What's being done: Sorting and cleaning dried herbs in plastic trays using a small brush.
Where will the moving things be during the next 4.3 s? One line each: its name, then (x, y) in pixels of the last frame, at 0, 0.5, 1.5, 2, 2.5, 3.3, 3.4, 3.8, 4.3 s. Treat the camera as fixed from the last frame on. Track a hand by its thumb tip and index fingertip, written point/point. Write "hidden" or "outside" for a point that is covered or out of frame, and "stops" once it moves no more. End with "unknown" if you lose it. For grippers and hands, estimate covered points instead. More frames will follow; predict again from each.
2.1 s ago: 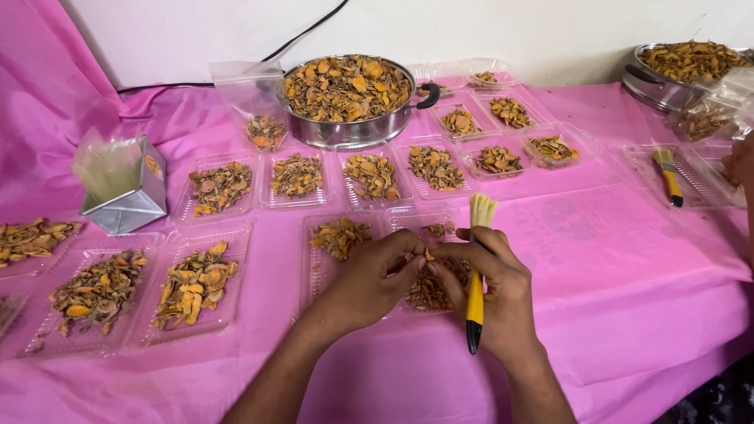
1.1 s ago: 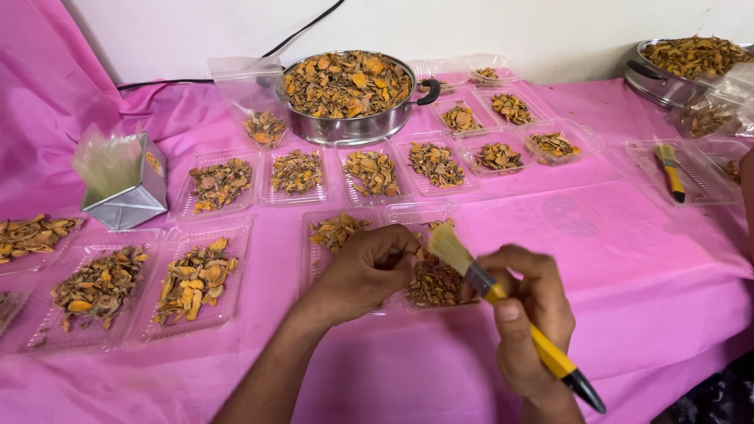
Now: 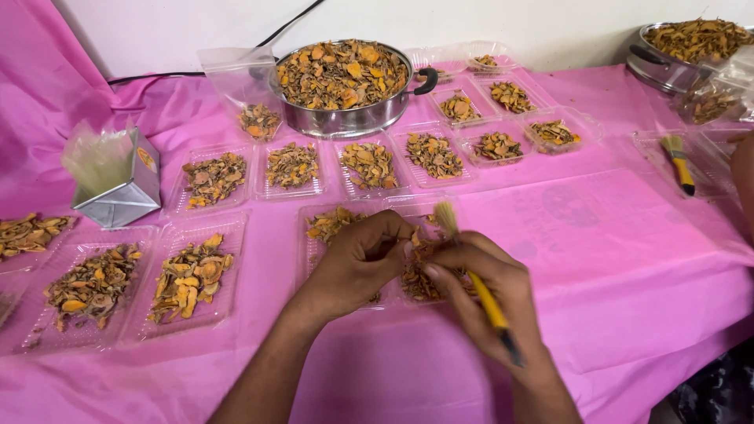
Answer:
small yellow-handled brush: (478, 283) (635, 328) (473, 286) (467, 295) (471, 296) (472, 293) (473, 296) (507, 325) (521, 325)
small dried orange herb slice: (416, 239) (419, 241) (426, 256) (425, 254) (422, 259) (425, 255) stops
left hand: (409, 246)/(408, 256) (410, 249)/(401, 261) (416, 263)/(409, 275) (420, 256)/(416, 271) (420, 261)/(413, 275) (420, 251)/(426, 261) (420, 252)/(425, 263) (413, 249)/(415, 261) (416, 252)/(418, 267)
right hand: (436, 271)/(431, 264) (620, 281)/(618, 246) (442, 262)/(429, 239) (430, 266)/(434, 261) (431, 270)/(429, 259) (431, 265)/(428, 254) (434, 267)/(428, 254) (465, 297)/(486, 277) (475, 299)/(485, 282)

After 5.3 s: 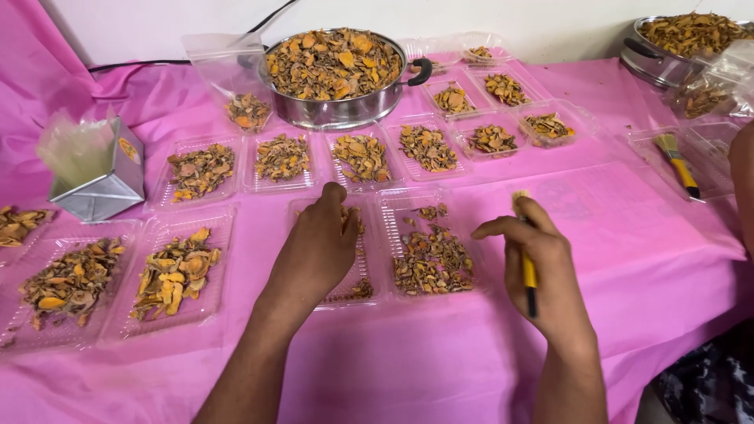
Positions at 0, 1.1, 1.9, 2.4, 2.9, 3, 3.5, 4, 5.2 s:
small yellow-handled brush: (527, 253) (485, 260) (455, 242) (451, 251) (473, 237) (476, 238) (471, 277) (511, 303) (479, 278)
small dried orange herb slice: hidden hidden hidden hidden (433, 247) (428, 246) (414, 234) (416, 233) (423, 241)
left hand: (355, 218)/(347, 207) (390, 244)/(392, 250) (375, 257)/(372, 264) (373, 257)/(373, 264) (381, 253)/(379, 261) (396, 247)/(395, 253) (409, 238)/(408, 253) (412, 239)/(399, 259) (417, 242)/(409, 260)
right hand: (510, 237)/(479, 233) (450, 263)/(445, 252) (429, 267)/(413, 260) (419, 271)/(405, 264) (443, 255)/(436, 246) (437, 250)/(432, 240) (428, 244)/(427, 233) (475, 268)/(496, 225) (431, 247)/(429, 237)

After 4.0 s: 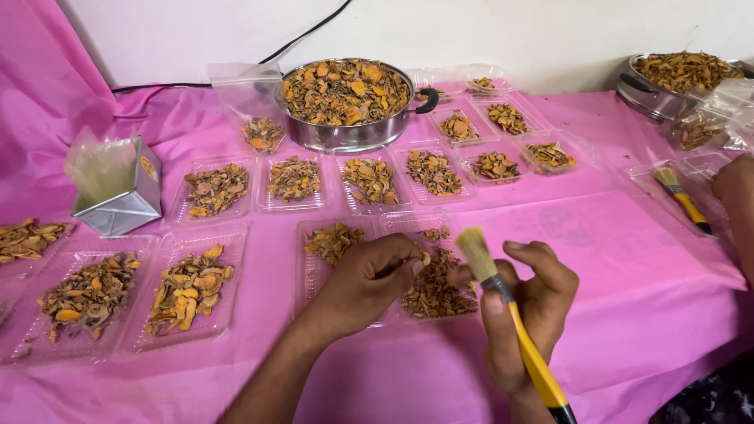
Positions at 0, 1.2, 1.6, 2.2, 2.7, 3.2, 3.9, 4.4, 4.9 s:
small yellow-handled brush: (518, 330) (486, 304) (482, 319) (499, 336) (542, 304) (517, 237) (446, 229) (450, 235) (477, 230)
left hand: (420, 263)/(408, 283) (426, 267)/(417, 284) (426, 267)/(429, 280) (422, 260)/(421, 274) (360, 250)/(355, 266) (367, 244)/(365, 249) (373, 251)/(366, 255) (382, 248)/(375, 258) (398, 255)/(402, 253)
right hand: (483, 295)/(503, 253) (440, 272)/(438, 263) (440, 279)/(435, 268) (462, 304)/(450, 304) (497, 262)/(480, 256) (472, 218)/(458, 226) (445, 235)/(420, 232) (444, 236)/(420, 235) (437, 237)/(431, 229)

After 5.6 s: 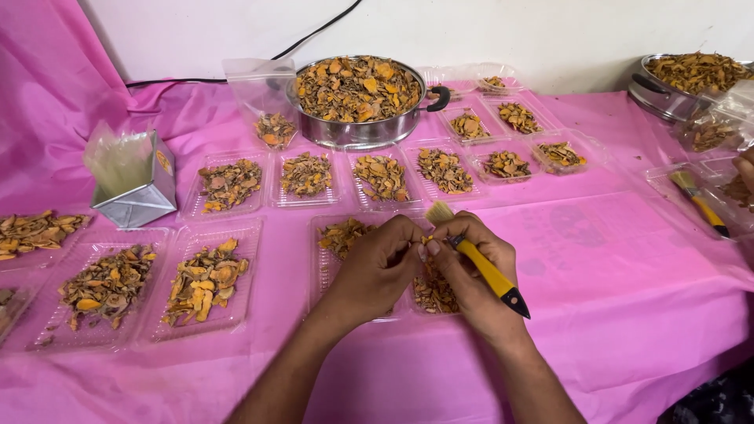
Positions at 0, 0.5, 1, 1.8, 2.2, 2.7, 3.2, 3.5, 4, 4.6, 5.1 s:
small yellow-handled brush: (478, 260) (507, 302) (473, 314) (489, 272) (465, 270) (481, 273) (469, 279) (503, 299) (508, 302) (532, 277) (493, 268)
small dried orange herb slice: (426, 240) (423, 238) (416, 236) (428, 236) (426, 251) (438, 254) (432, 254) (420, 248) hidden hidden hidden
left hand: (416, 247)/(423, 253) (408, 255)/(406, 257) (405, 249)/(405, 253) (413, 250)/(413, 258) (422, 256)/(415, 270) (431, 257)/(436, 265) (432, 261)/(433, 271) (410, 262)/(401, 268) (385, 248)/(385, 253) (342, 247)/(353, 220) (373, 241)/(368, 242)
right hand: (430, 244)/(427, 240) (488, 271)/(491, 254) (448, 284)/(454, 278) (464, 258)/(453, 239) (439, 260)/(433, 249) (450, 257)/(446, 251) (442, 260)/(439, 260) (473, 275)/(478, 256) (477, 281)/(473, 278) (525, 291)/(479, 265) (463, 289)/(450, 282)

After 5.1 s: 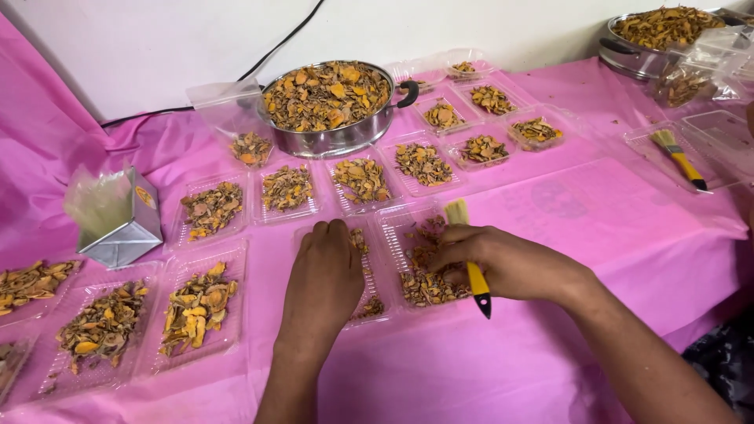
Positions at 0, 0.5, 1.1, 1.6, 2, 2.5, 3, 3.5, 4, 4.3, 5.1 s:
small yellow-handled brush: (471, 259) (466, 252) (470, 252) (446, 270) (475, 311) (457, 306) (440, 273) (452, 274) (445, 275) (463, 279) (518, 269)
small dried orange herb slice: hidden hidden (425, 245) (405, 260) (391, 252) (388, 255) (393, 254) (410, 263) (408, 265) (407, 264) hidden
left hand: (352, 249)/(349, 250) (401, 255)/(398, 262) (421, 252)/(430, 257) (399, 274)/(390, 278) (385, 267)/(377, 272) (378, 265)/(372, 268) (382, 270)/(377, 273) (404, 267)/(403, 277) (405, 279)/(403, 281) (402, 276)/(400, 280) (345, 246)/(345, 260)
right hand: (445, 284)/(432, 278) (435, 272)/(432, 269) (431, 245)/(428, 244) (417, 258)/(416, 242) (459, 290)/(446, 268) (429, 282)/(430, 287) (417, 264)/(401, 250) (423, 265)/(414, 261) (417, 265)/(410, 262) (430, 262)/(424, 252) (477, 249)/(472, 250)

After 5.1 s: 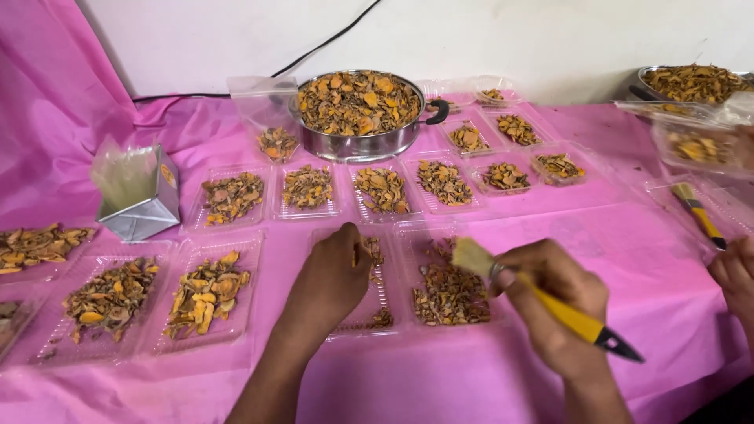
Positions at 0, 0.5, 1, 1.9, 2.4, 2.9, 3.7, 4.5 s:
small yellow-handled brush: (544, 302) (512, 270) (486, 274) (488, 290) (479, 285) (482, 297) (489, 297) (492, 301)
small dried orange herb slice: hidden hidden hidden hidden hidden (435, 281) (437, 283) (448, 291)
left hand: (363, 253)/(361, 267) (348, 261)/(353, 243) (368, 261)/(371, 256) (405, 292)/(395, 299) (410, 294)/(401, 300) (433, 280)/(433, 291) (429, 282)/(437, 286) (429, 283)/(434, 284)
right hand: (503, 275)/(498, 276) (510, 289)/(473, 274) (459, 295)/(452, 288) (454, 301)/(442, 294) (445, 295)/(445, 293) (448, 294)/(442, 277) (448, 292)/(447, 281) (452, 298)/(453, 291)

